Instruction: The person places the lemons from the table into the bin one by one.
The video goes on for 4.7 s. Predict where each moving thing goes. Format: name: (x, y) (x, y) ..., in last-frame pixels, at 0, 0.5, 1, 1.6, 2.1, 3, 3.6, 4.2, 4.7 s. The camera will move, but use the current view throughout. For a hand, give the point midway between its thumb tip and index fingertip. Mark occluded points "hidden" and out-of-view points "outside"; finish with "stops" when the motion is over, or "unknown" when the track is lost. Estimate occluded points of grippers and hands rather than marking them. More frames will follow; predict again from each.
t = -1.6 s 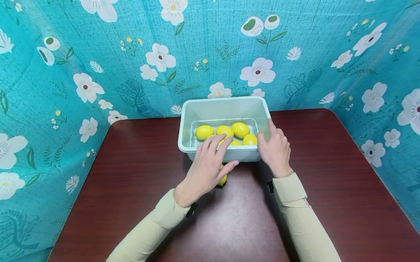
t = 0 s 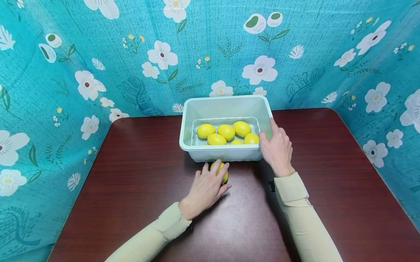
left hand: (232, 175) (233, 174) (233, 175) (231, 184) (230, 188) (229, 187) (227, 186) (229, 181) (232, 173)

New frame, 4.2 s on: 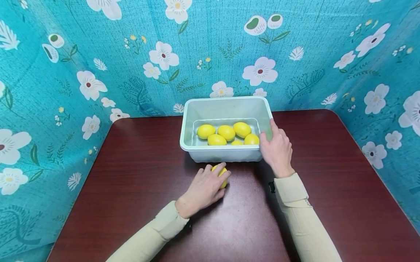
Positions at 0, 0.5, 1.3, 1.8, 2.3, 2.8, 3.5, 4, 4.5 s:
yellow lemon: (220, 176) (222, 172) (224, 167) (224, 163) (226, 161) (226, 156) (225, 147) (226, 139) (229, 133)
left hand: (229, 181) (232, 173) (234, 166) (234, 161) (236, 159) (237, 158) (235, 150) (236, 141) (238, 133)

